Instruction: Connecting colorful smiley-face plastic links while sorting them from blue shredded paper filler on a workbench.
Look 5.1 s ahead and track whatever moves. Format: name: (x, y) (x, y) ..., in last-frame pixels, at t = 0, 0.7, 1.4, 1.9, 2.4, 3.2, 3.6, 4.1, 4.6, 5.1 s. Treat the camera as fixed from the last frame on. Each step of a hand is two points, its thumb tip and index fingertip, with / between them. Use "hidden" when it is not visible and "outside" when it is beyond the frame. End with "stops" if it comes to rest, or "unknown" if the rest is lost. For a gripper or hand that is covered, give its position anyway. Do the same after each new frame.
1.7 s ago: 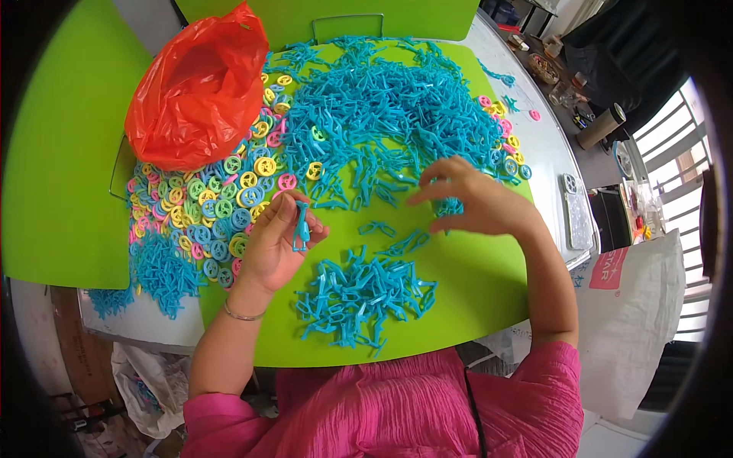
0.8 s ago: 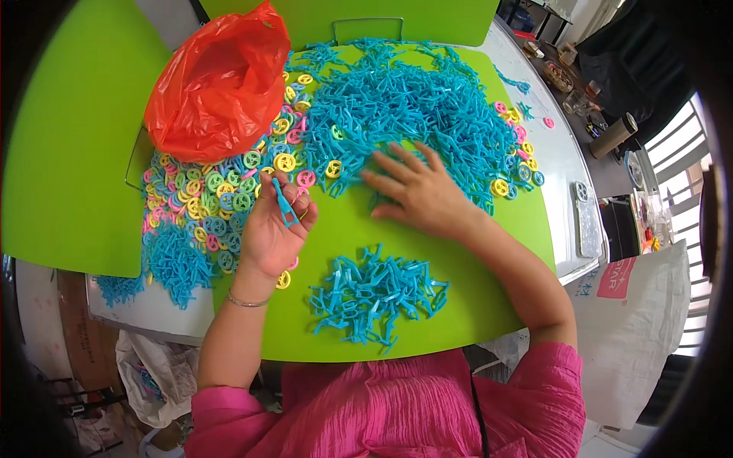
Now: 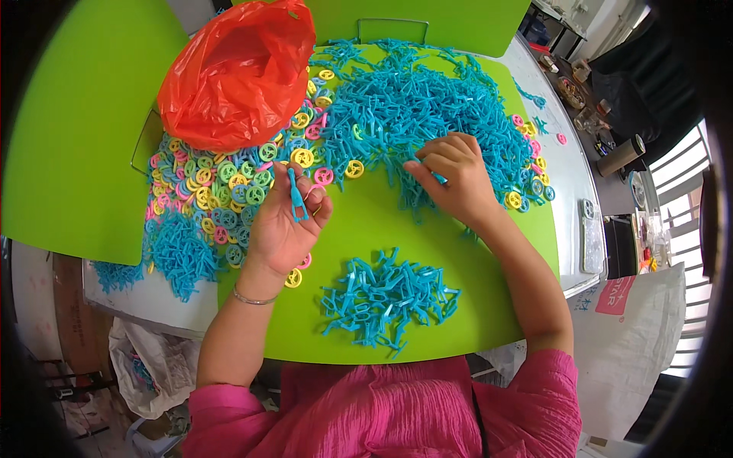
blue plastic forked link: (297, 197) (302, 198) (290, 192) (288, 189) (285, 189) (316, 201) (360, 219) (377, 223) stops
blue plastic connector: hidden hidden hidden hidden hidden hidden (391, 183) (390, 207) (381, 207) (382, 208)
left hand: (273, 170)/(293, 165) (279, 171)/(298, 170) (267, 165)/(286, 167) (264, 164)/(282, 168) (261, 164)/(280, 161) (293, 173)/(314, 178) (336, 193)/(347, 197) (352, 204)/(363, 211) (358, 210)/(366, 213) (362, 212)/(367, 213)
right hand: (412, 177)/(420, 170) (389, 177)/(383, 171) (376, 190)/(368, 176) (371, 186)/(369, 175) (360, 189)/(353, 172) (380, 168)/(378, 156) (395, 187)/(389, 176) (397, 207)/(390, 201) stops

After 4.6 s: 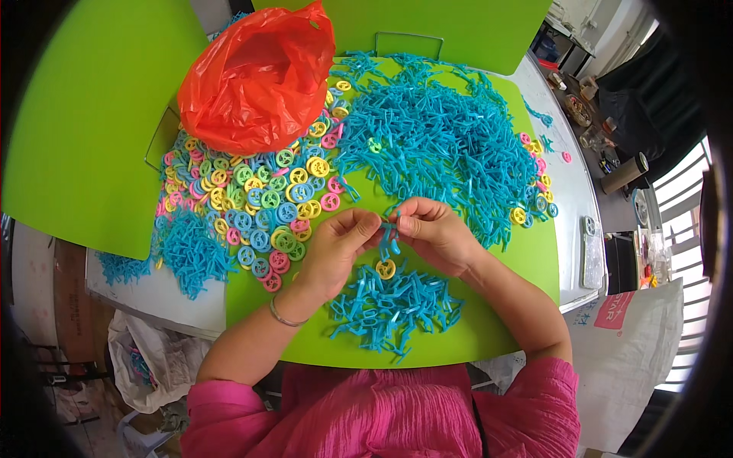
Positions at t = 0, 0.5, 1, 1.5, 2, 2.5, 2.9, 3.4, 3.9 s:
blue plastic forked link: (388, 238) (387, 236) (382, 246) (380, 255) hidden hidden hidden hidden hidden
blue plastic connector: (393, 218) (394, 219) (393, 229) (391, 239) hidden hidden hidden hidden hidden
left hand: (370, 219)/(378, 222) (375, 221)/(379, 223) (374, 229)/(375, 228) (370, 235)/(373, 234) (181, 228)/(187, 218) (353, 231)/(360, 214) (437, 210)/(447, 199) (423, 209)/(427, 198) (435, 219)/(437, 211)
right hand: (402, 221)/(394, 216) (403, 221)/(398, 217) (395, 238)/(396, 232) (395, 248)/(392, 240) (468, 210)/(470, 199) (464, 227)/(468, 221) (452, 243)/(454, 231) (467, 227)/(468, 220) (470, 224)/(467, 216)

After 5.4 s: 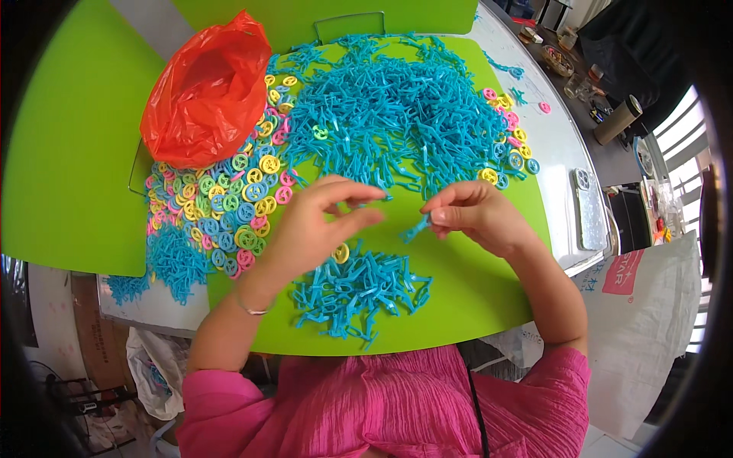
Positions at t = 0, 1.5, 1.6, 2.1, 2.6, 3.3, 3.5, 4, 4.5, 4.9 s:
blue plastic forked link: (376, 200) (335, 189) (345, 197) (372, 211) (377, 217) (377, 224) (377, 229) (373, 269) hidden hidden
blue plastic connector: hidden hidden hidden (379, 210) (387, 213) (386, 218) (386, 229) hidden hidden hidden
left hand: (376, 226)/(376, 201) (337, 199)/(343, 189) (345, 208)/(352, 193) (372, 224)/(380, 209) (378, 229)/(386, 218) (376, 232)/(386, 218) (378, 242)/(382, 225) (370, 282)/(375, 263) (346, 279)/(358, 252) (336, 214)/(354, 214)
right hand: (435, 214)/(428, 213) (404, 219)/(399, 203) (415, 217)/(410, 203) (405, 220)/(389, 207) (408, 221)/(404, 216) (413, 232)/(401, 226) (408, 238)/(399, 234) (391, 223)/(395, 211) (409, 166)/(413, 161) (370, 229)/(366, 218)

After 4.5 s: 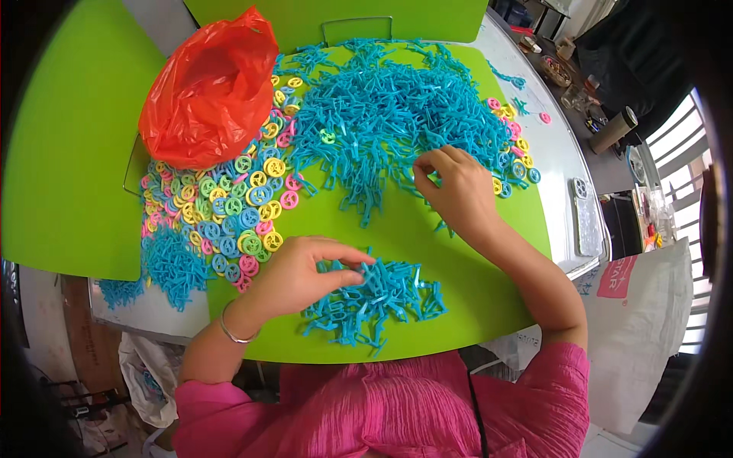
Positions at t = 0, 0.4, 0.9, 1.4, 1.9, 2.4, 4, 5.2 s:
blue plastic forked link: hidden (369, 223) (341, 214) (354, 232) (363, 243) (377, 261) hidden hidden
blue plastic connector: hidden hidden (387, 194) (373, 208) (368, 218) (390, 260) hidden hidden
left hand: (358, 286)/(370, 259) (350, 220)/(366, 220) (334, 212)/(352, 203) (350, 228)/(369, 220) (359, 238)/(378, 230) (369, 274)/(380, 260) (334, 219)/(353, 213) (352, 246)/(356, 226)
right hand: (420, 174)/(424, 169) (385, 236)/(383, 225) (392, 201)/(395, 191) (390, 204)/(390, 202) (385, 212)/(386, 212) (386, 214)/(383, 202) (374, 215)/(371, 203) (401, 201)/(401, 188)

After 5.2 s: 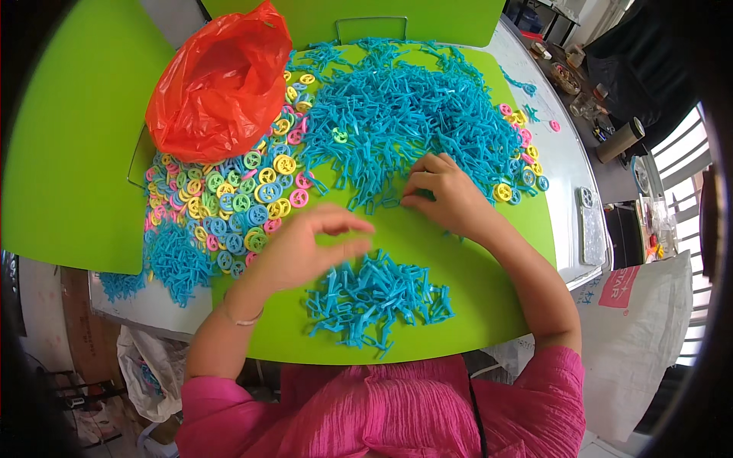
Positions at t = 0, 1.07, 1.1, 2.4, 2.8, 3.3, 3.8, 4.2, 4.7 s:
blue plastic forked link: hidden (349, 202) (350, 203) (362, 215) hidden hidden hidden hidden hidden
blue plastic forked link: hidden hidden hidden hidden hidden hidden (367, 179) (380, 181) (376, 191)
left hand: (362, 248)/(367, 227) (332, 198)/(343, 189) (335, 201)/(347, 193) (358, 229)/(368, 221) (356, 266)/(361, 255) (366, 196)/(365, 186) (359, 177)/(368, 173) (366, 178)/(378, 173) (370, 186)/(374, 182)
right hand: (412, 203)/(411, 191) (415, 184)/(409, 172) (416, 183)/(410, 172) (382, 233)/(381, 215) (382, 199)/(376, 184) (401, 175)/(401, 163) (414, 172)/(410, 166) (409, 175)/(407, 167) (409, 179)/(407, 170)

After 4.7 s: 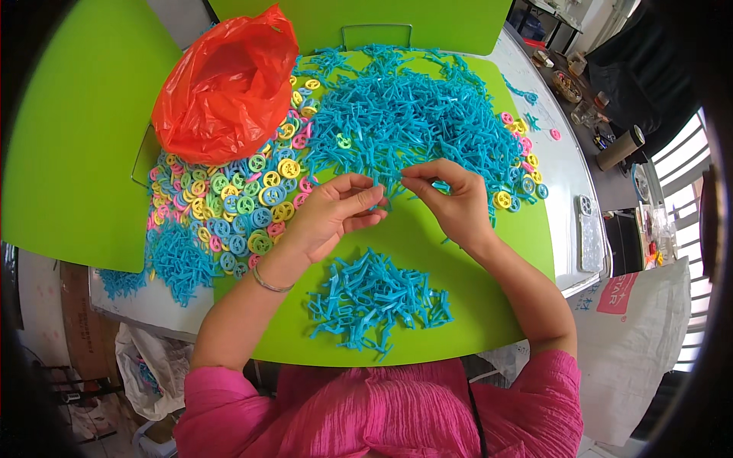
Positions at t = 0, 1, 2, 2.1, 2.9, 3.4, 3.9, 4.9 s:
blue plastic forked link: (377, 197) (387, 244) hidden hidden hidden hidden hidden hidden
blue plastic forked link: hidden hidden (369, 184) (370, 186) (368, 185) (360, 230) hidden hidden
blue plastic connector: hidden hidden (384, 179) (386, 181) (382, 181) (368, 230) hidden hidden
left hand: (371, 191)/(374, 188) (374, 257)/(371, 245) (367, 196)/(370, 184) (368, 198)/(371, 187) (368, 197)/(373, 186) (359, 247)/(360, 241) (337, 208)/(336, 209) (356, 168)/(364, 165)
right hand: (409, 185)/(407, 176) (391, 206)/(393, 202) (405, 191)/(400, 177) (405, 192)/(400, 178) (406, 192)/(398, 182) (383, 236)/(376, 226) (359, 224)/(353, 212) (413, 158)/(410, 154)

